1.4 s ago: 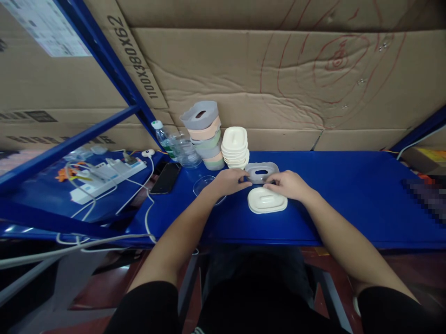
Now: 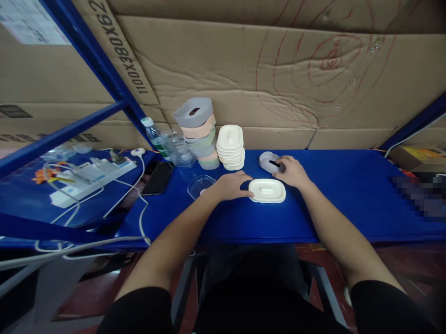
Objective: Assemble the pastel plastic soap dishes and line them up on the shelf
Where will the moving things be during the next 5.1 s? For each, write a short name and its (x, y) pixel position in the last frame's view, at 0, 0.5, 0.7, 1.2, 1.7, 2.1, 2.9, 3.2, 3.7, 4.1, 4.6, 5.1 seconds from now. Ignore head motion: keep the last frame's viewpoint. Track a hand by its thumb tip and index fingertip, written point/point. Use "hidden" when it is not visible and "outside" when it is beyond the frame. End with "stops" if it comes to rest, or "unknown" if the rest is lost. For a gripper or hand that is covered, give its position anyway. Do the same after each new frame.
gray slotted soap dish tray: (272, 163) (268, 165) (266, 172) (269, 183) (266, 190) (265, 188) (264, 188) (264, 188) (264, 186) (264, 187) (261, 184) (259, 184)
clear plastic lid: (202, 187) (202, 187) (202, 187) (202, 187) (202, 187) (204, 191) (231, 179) (259, 177) (264, 183) (264, 184) (262, 181) (259, 181)
left hand: (253, 194)/(252, 180) (251, 186)/(253, 155) (253, 186)/(254, 155) (257, 200)/(258, 169) (255, 205)/(257, 178) (242, 194)/(239, 172) (229, 172)/(216, 167) (244, 165)/(236, 164) (253, 180)/(251, 175) (254, 182)/(252, 175) (251, 180)/(249, 176) (249, 177)/(249, 180)
right hand: (273, 173)/(275, 164) (285, 155)/(285, 165) (280, 158)/(278, 167) (273, 173)/(283, 185) (272, 180)/(276, 184) (272, 179)/(273, 175) (262, 194)/(260, 158) (261, 199)/(261, 155) (269, 201)/(265, 172) (272, 201)/(267, 171) (266, 199)/(264, 169) (262, 199)/(262, 168)

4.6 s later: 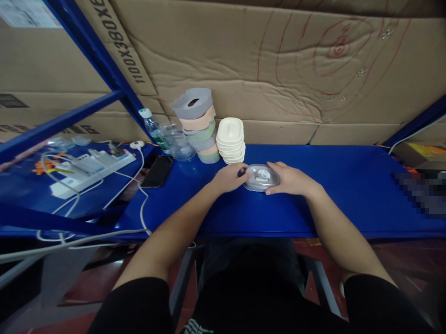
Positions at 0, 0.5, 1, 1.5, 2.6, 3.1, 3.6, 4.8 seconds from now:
gray slotted soap dish tray: (261, 179) (259, 179) (257, 178) (258, 174) (305, 157) (339, 157) (358, 152) (358, 152)
clear plastic lid: (261, 175) (259, 176) (256, 175) (258, 172) (305, 154) (340, 155) (358, 149) (358, 149)
left hand: (251, 175)/(249, 171) (249, 172)/(249, 175) (248, 171)/(249, 178) (249, 171)/(250, 173) (251, 183)/(252, 173) (251, 184)/(252, 173) (251, 183)/(252, 173) (227, 151)/(223, 139)
right hand: (266, 194)/(264, 163) (262, 194)/(263, 163) (258, 194)/(258, 161) (258, 187)/(256, 160) (302, 158)/(304, 151) (310, 148)/(311, 148) (305, 152)/(315, 147) (282, 165)/(287, 156)

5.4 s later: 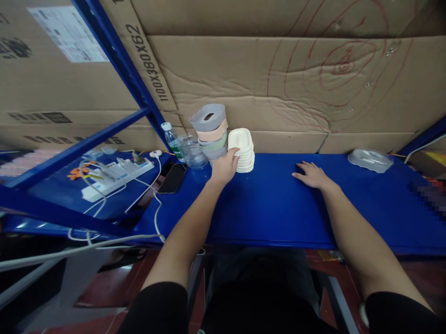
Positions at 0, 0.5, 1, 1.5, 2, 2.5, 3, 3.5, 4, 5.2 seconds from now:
cream soap dish base: (240, 141) (269, 159) (274, 191) (273, 192) (280, 194) stops
gray slotted soap dish tray: (208, 117) (208, 117) (208, 117) (210, 116) (207, 96) (281, 166) (273, 186) (270, 190) stops
left hand: (237, 157)/(237, 150) (254, 179)/(257, 173) (242, 166)/(244, 164) (212, 132)/(198, 120) (207, 122)/(200, 120) (260, 167)/(256, 173) (260, 179)/(260, 170) (263, 186)/(255, 192) (258, 178)/(254, 178) (193, 145)/(188, 139)
right hand: (292, 173)/(297, 164) (300, 153)/(293, 155) (279, 183)/(280, 180) (278, 184)/(278, 178) (278, 184)/(278, 177) (287, 166)/(287, 160) (281, 174)/(291, 189) (277, 180)/(292, 197) (272, 182)/(288, 194) (272, 185)/(286, 192)

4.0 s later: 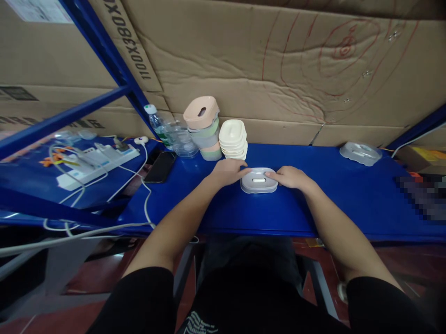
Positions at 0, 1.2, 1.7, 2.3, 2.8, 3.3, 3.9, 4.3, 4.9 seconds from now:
gray slotted soap dish tray: (259, 180) (258, 181) (258, 181) (258, 181) (258, 181) (258, 181) (261, 179) (260, 175) (310, 160)
clear plastic lid: hidden (182, 136) (177, 131) (215, 119) (260, 164) (261, 176) (262, 175) (260, 171) (314, 155)
left hand: (249, 168)/(246, 168) (181, 131)/(175, 125) (179, 127)/(167, 120) (204, 125)/(205, 123) (251, 162)/(247, 152) (253, 173)/(245, 174) (254, 173)/(246, 173) (252, 169)/(248, 164) (253, 179)/(250, 168)
right hand: (264, 173)/(279, 185) (264, 176)/(278, 183) (264, 176)/(278, 182) (272, 158)/(275, 152) (272, 158)/(279, 170) (267, 167)/(277, 179) (267, 168)/(266, 172) (267, 171)/(265, 161) (314, 160)/(314, 152)

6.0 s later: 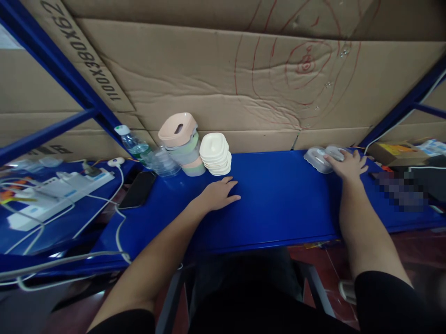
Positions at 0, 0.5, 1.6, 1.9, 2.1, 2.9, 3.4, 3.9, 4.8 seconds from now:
gray slotted soap dish tray: (337, 155) (348, 158) (352, 160) stops
clear plastic lid: (337, 153) (348, 155) (352, 158) stops
cream soap dish base: (213, 146) (213, 146) (211, 142) (237, 155) (249, 181) (239, 194) stops
pink slotted soap dish tray: (178, 129) (178, 129) (178, 129) (178, 129) (178, 129) (177, 129) (173, 122) (244, 181) (241, 189)
left hand: (239, 197)/(237, 182) (240, 198)/(238, 183) (211, 162)/(211, 155) (233, 179)/(229, 169) (241, 197)/(235, 182) (188, 147)/(166, 132) (186, 148)/(169, 142) (234, 200)/(233, 181) (227, 204)/(231, 183)
right hand: (326, 155)/(339, 151) (339, 156)/(349, 153) (244, 183)/(244, 180) (266, 158)/(259, 163) (258, 166)/(258, 177) (251, 187)/(263, 193) (250, 184)/(261, 188) (255, 171)/(253, 167) (249, 188)/(249, 181)

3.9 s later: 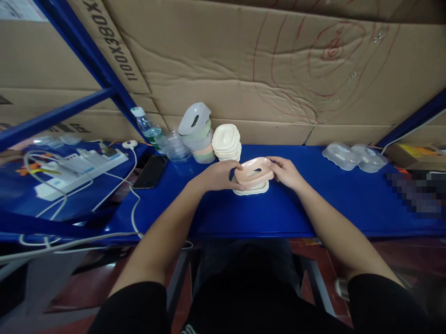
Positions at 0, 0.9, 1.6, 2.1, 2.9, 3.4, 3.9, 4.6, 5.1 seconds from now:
pink slotted soap dish tray: (254, 172) (250, 180) (249, 183) (249, 183) (249, 183) (249, 183) (249, 183) (246, 182) (252, 176)
clear plastic lid: hidden hidden (175, 143) (167, 136) (146, 114) (254, 160) (248, 174) (246, 178) (252, 172)
left hand: (243, 189)/(242, 171) (235, 193)/(240, 173) (174, 140)/(167, 136) unknown
right hand: (266, 162)/(263, 159) (257, 179)/(258, 173) (257, 180)/(257, 174) (257, 181)/(256, 173) (256, 179)/(260, 170) (270, 162)/(267, 168) (263, 164)/(270, 179) (259, 170)/(269, 181) (256, 183)/(252, 168)

